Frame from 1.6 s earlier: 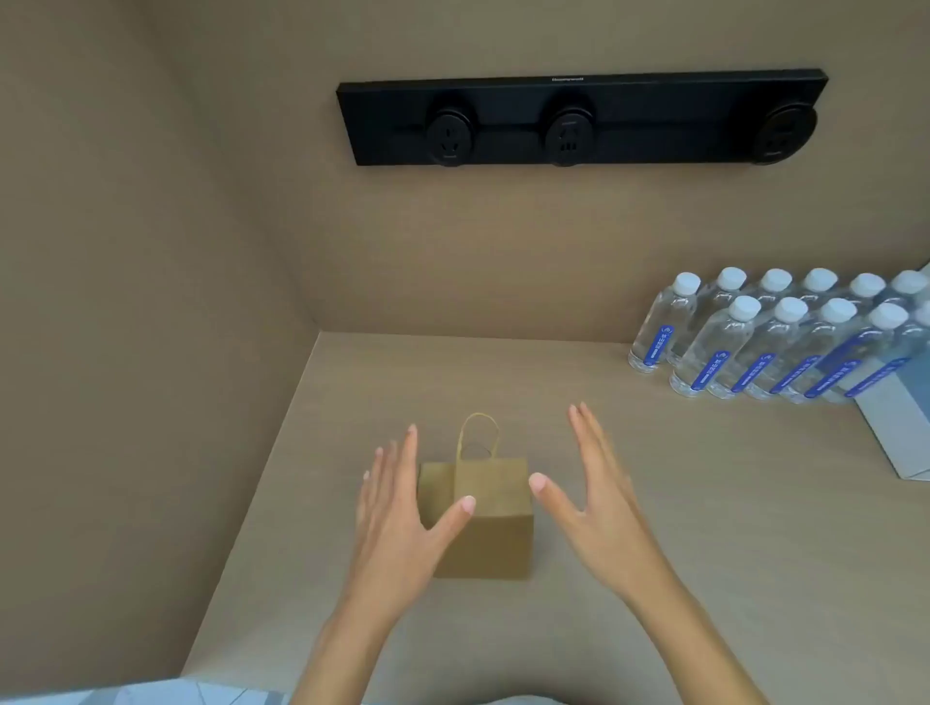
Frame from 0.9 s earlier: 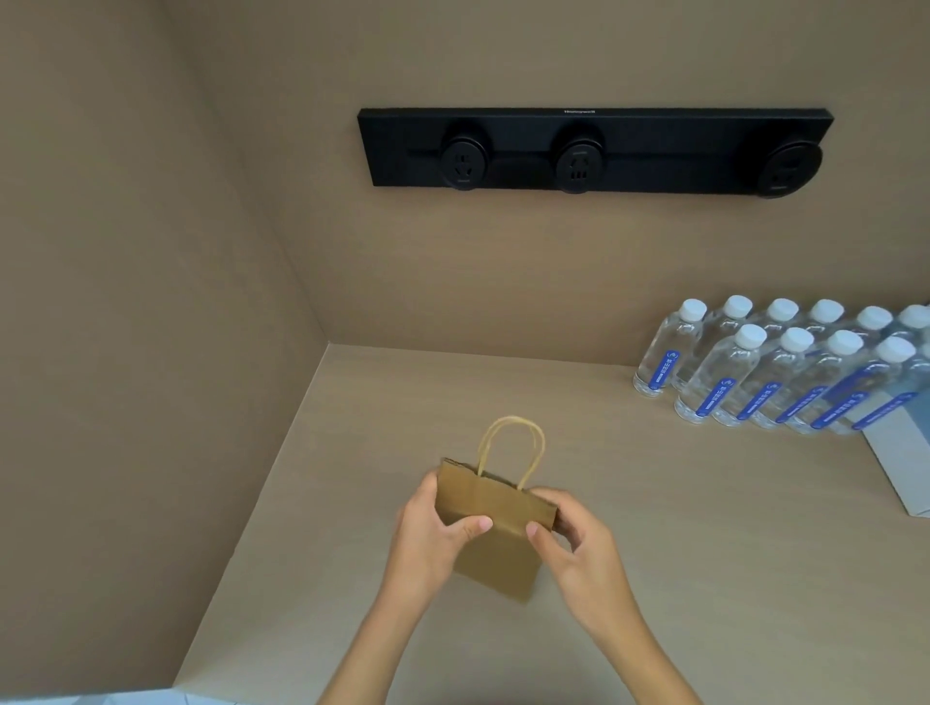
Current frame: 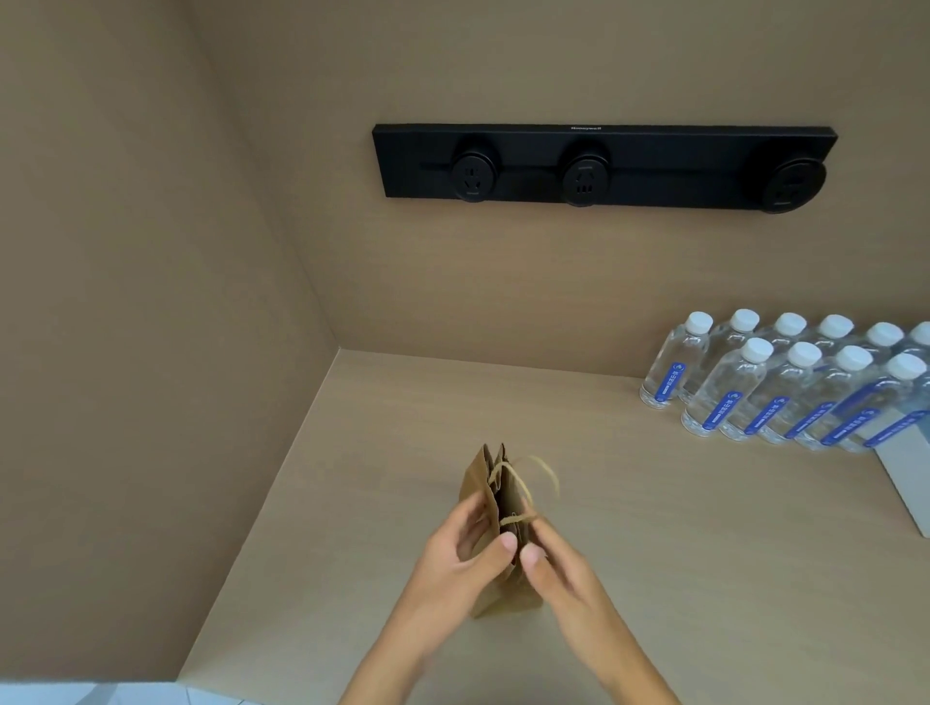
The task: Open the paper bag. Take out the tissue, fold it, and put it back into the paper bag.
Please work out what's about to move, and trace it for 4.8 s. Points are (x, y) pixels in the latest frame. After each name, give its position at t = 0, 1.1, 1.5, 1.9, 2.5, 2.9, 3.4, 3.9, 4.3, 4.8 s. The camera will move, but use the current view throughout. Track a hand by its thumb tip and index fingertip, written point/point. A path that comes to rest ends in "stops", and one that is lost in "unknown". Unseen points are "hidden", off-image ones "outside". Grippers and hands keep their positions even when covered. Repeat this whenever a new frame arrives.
brown paper bag: (498, 531) (501, 528) (502, 531) (505, 548) (495, 555) (513, 556) (518, 550) (510, 575) stops
white tissue: hidden (493, 536) (493, 536) (493, 536) (493, 536) (474, 579) (477, 569) (453, 503) (522, 441) (528, 463)
left hand: (516, 542)/(504, 495) (439, 471)/(449, 469) (453, 505)/(465, 499) (470, 521)/(464, 527) (424, 564)/(456, 503) (464, 579)/(483, 515) (448, 566)/(476, 494) (436, 495)/(448, 466) (484, 443)/(496, 414) (523, 463)/(516, 442)
right hand: (514, 544)/(502, 494) (550, 492)/(513, 479) (548, 497)/(502, 491) (538, 522)/(523, 523) (551, 538)/(545, 550) (504, 571)/(508, 547) (499, 547)/(501, 540) (540, 495)/(561, 507) (576, 476)/(551, 465) (570, 462)/(556, 435)

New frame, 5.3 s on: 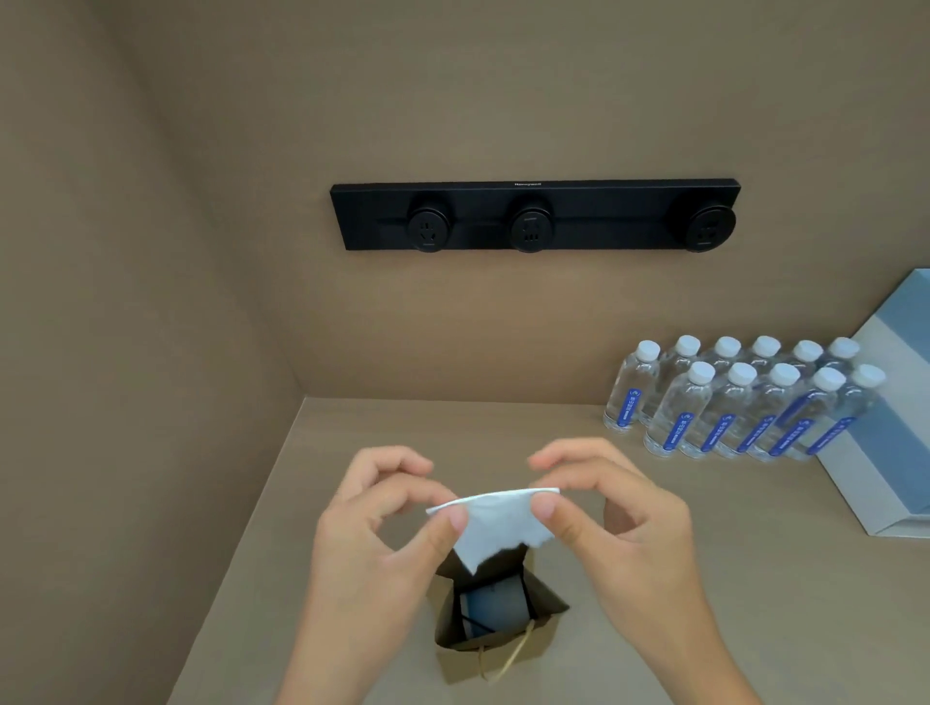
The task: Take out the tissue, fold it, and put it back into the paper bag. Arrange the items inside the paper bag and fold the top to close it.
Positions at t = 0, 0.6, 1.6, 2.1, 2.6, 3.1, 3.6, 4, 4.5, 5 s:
brown paper bag: (494, 618) (494, 618) (470, 585) (473, 591) (462, 599) (466, 605) (471, 610) (474, 612) (479, 616) (489, 621)
white tissue: (497, 523) (496, 513) (464, 544) hidden hidden hidden hidden hidden hidden hidden
blue and white paper cup: (494, 606) (494, 606) (494, 606) (494, 606) (457, 634) (446, 621) (436, 608) (466, 616) (475, 615) (476, 617)
left hand: (465, 515)/(465, 514) (466, 484)/(478, 495) (430, 600)/(419, 610) (423, 624)/(436, 537) (408, 621)/(424, 543) (416, 623)/(432, 548) (419, 630)/(438, 552) (424, 630)/(442, 549) (428, 637)/(450, 551) (430, 636)/(453, 556)
right hand: (529, 497)/(529, 503) (507, 510)/(475, 489) (513, 587)/(493, 580) (456, 639)/(464, 651) (438, 595)/(438, 605) (438, 620)/(424, 627) (450, 607)/(438, 622) (505, 638)/(497, 653) (498, 638)/(494, 656) (502, 625)/(498, 646)

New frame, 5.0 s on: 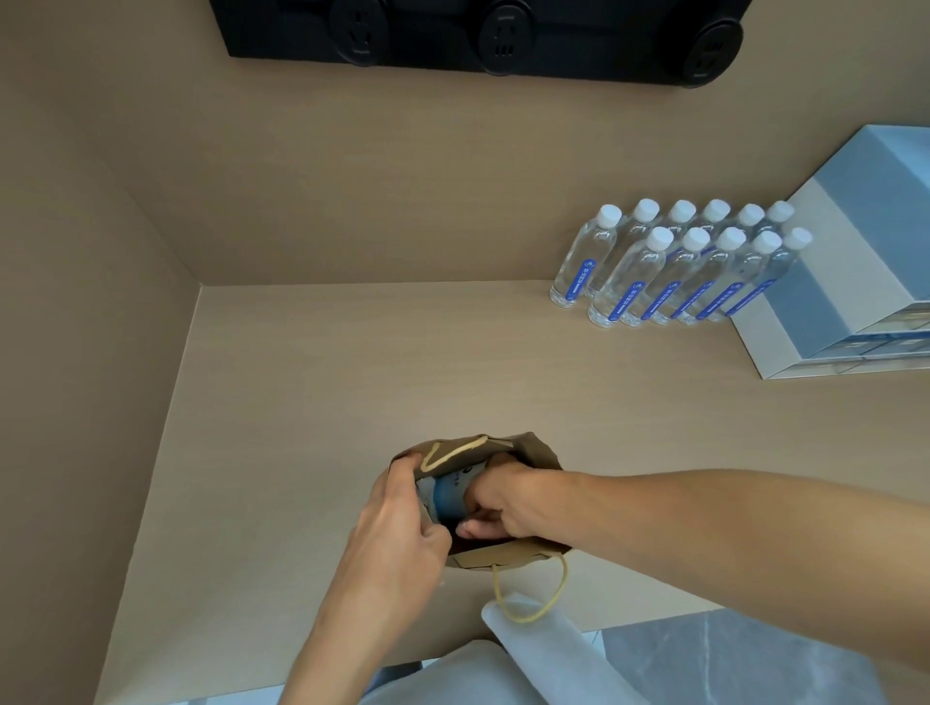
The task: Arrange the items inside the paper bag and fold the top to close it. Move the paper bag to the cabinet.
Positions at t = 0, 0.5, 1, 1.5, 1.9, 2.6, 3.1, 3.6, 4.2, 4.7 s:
brown paper bag: (485, 504) (485, 487) (483, 486) (498, 484) (493, 489) (485, 497) (497, 489) (517, 494) (558, 497) (922, 657)
thin black stirrer straw: hidden hidden hidden (457, 493) (477, 490) hidden hidden hidden hidden hidden
left hand: (424, 528)/(435, 447) (421, 525)/(428, 446) (432, 513)/(443, 440) (429, 499)/(449, 430) (393, 474)/(406, 425) (451, 478)/(470, 474) (482, 506)/(480, 469) (477, 491)/(487, 475) (525, 476)/(537, 481) (876, 596)/(926, 619)
right hand: (476, 498)/(474, 516) (461, 511)/(466, 519) (483, 495)/(471, 496) (482, 470)/(468, 475) (616, 435)/(592, 432) (523, 474)/(515, 472) (514, 485)/(523, 425) (542, 490)/(546, 460) (595, 493)/(599, 506) outside

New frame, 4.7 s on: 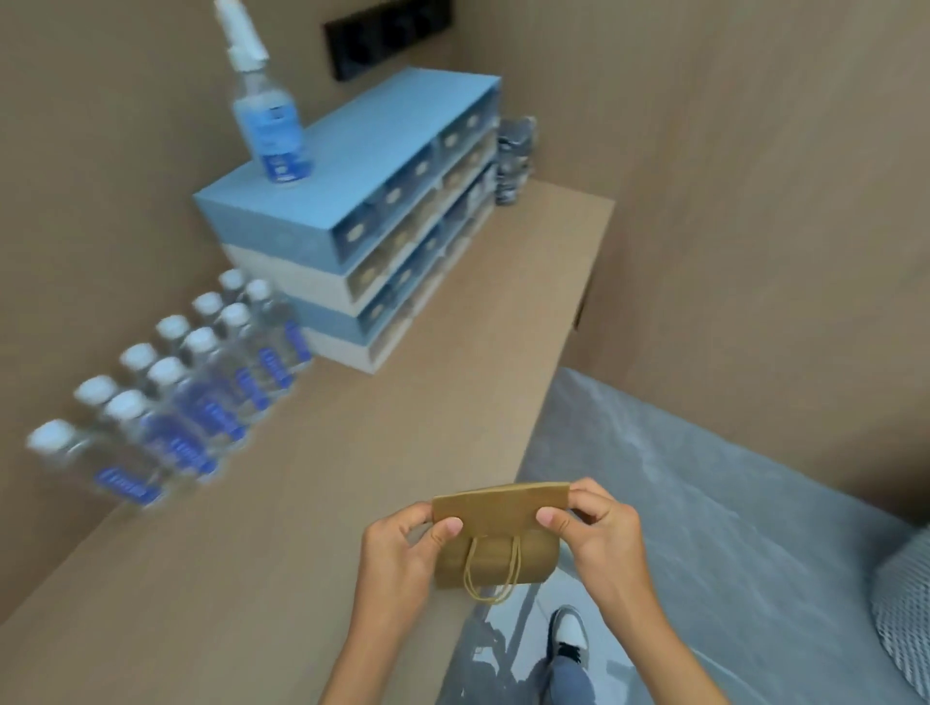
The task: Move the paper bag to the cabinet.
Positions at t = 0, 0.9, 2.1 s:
brown paper bag: (497, 535) (638, 254) (512, 214)
left hand: (455, 522)/(468, 518) (610, 253)/(620, 248) (502, 227)/(508, 210)
right hand: (533, 516)/(531, 521) (662, 248)/(667, 239) (513, 211)/(514, 203)

